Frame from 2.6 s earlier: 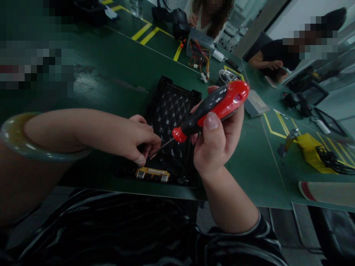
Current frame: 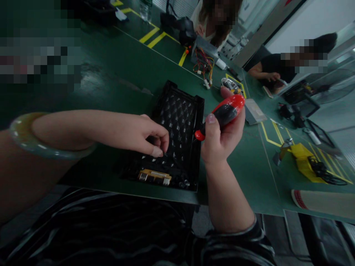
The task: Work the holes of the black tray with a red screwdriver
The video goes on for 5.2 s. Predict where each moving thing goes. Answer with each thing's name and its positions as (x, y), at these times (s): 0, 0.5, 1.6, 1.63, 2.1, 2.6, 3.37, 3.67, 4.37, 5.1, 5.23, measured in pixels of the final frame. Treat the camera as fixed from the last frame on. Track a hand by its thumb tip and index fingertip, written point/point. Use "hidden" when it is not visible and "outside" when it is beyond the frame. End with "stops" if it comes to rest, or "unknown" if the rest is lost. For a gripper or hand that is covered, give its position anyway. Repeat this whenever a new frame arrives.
red and black screwdriver: (221, 117) (237, 120) (223, 122) (222, 122) (222, 120) (220, 119) (220, 119) (222, 120) (221, 119) (223, 121) (231, 122)
left hand: (160, 153)/(163, 152) (166, 155)/(180, 146) (170, 151)/(171, 150) (170, 153)/(172, 152) (172, 162)/(174, 171) (168, 171)/(169, 179) (172, 171)/(178, 178) (174, 170)/(178, 177) (174, 165)/(174, 165) (172, 169)/(177, 166) (172, 169)/(172, 167)
right hand: (208, 117)/(224, 93) (243, 115)/(250, 93) (208, 129)/(222, 99) (207, 129)/(220, 99) (209, 132)/(221, 101) (204, 129)/(220, 101) (198, 132)/(223, 100) (205, 129)/(221, 102) (202, 132)/(220, 104) (210, 135)/(222, 101) (215, 135)/(234, 101)

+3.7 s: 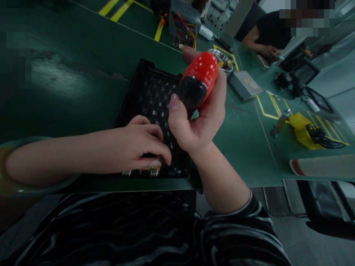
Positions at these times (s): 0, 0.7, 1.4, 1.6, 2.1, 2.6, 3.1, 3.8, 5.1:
red and black screwdriver: (195, 87) (195, 87) (196, 88) (205, 88) (245, 100) (208, 100) (206, 108) (203, 103) (183, 97)
left hand: (161, 160)/(168, 166) (160, 155)/(161, 155) (161, 158)/(166, 155) (161, 159)/(161, 157) (157, 152)/(158, 155) (159, 157)/(159, 161) (159, 158)/(162, 160) (158, 157)/(159, 161) (159, 157)/(160, 157)
right hand: (178, 104)/(186, 59) (175, 109)/(186, 63) (183, 110)/(188, 57) (187, 109)/(206, 56) (233, 122)/(239, 71) (197, 125)/(190, 72) (197, 139)/(189, 89) (209, 123)/(187, 87) (159, 151)/(157, 98)

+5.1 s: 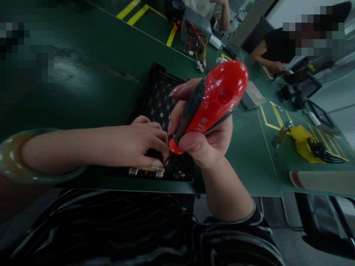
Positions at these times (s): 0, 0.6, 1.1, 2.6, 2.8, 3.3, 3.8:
red and black screwdriver: (205, 109) (230, 90) (233, 94) (230, 94) (232, 94) (261, 98) (283, 110)
left hand: (165, 159)/(166, 159) (164, 161)/(166, 164) (164, 139)/(169, 130) (170, 162)/(171, 164) (168, 162)/(171, 168) (168, 159)/(171, 169) (169, 165)/(171, 171)
right hand: (181, 157)/(179, 107) (226, 85)/(227, 79) (241, 81)/(231, 83) (218, 91)/(225, 78) (221, 94)/(230, 79) (273, 97)/(252, 80) unknown

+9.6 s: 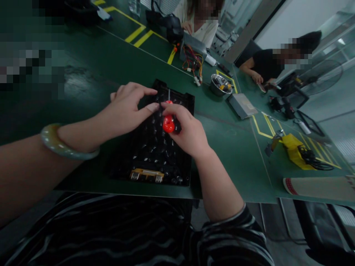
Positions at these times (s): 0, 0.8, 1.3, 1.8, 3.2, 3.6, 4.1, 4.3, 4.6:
red and black screwdriver: (169, 118) (237, 150) stops
black perforated tray: (161, 134) (161, 134) (162, 135) (173, 136) (242, 153) stops
small yellow circuit board: (147, 175) (147, 175) (147, 175) (147, 175) (147, 175) (147, 175) (240, 185) (238, 180) (236, 178)
left hand: (156, 104)/(154, 93) (151, 113)/(150, 93) (152, 116)/(150, 94) (152, 93)/(148, 88) (153, 103)/(151, 92) (154, 105)/(151, 93) stops
right hand: (173, 125)/(162, 113) (171, 132)/(153, 121) (188, 125)/(191, 124) (192, 129)/(198, 126) (247, 185)/(242, 179) (250, 182)/(246, 182) (243, 178)/(238, 176) (243, 178)/(238, 175) (244, 177)/(240, 172)

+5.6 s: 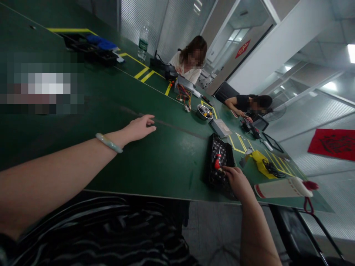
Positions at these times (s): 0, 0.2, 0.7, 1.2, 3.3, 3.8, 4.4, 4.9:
black perforated tray: (220, 163) (220, 163) (220, 163) (223, 166) (162, 144) stops
small yellow circuit board: (218, 180) (217, 179) (219, 175) (222, 174) (222, 174) (160, 161) (156, 166) (148, 188)
left hand: (155, 127)/(154, 116) (154, 127)/(154, 116) (154, 127)/(154, 116) (155, 128)/(154, 117) (155, 120)/(153, 115) stops
right hand: (227, 171)/(223, 168) (218, 179)/(215, 176) (220, 178)/(216, 174) (229, 171)/(233, 171) (174, 140)/(177, 140) (164, 154)/(164, 156) (163, 154)/(164, 157) (160, 167)/(161, 170)

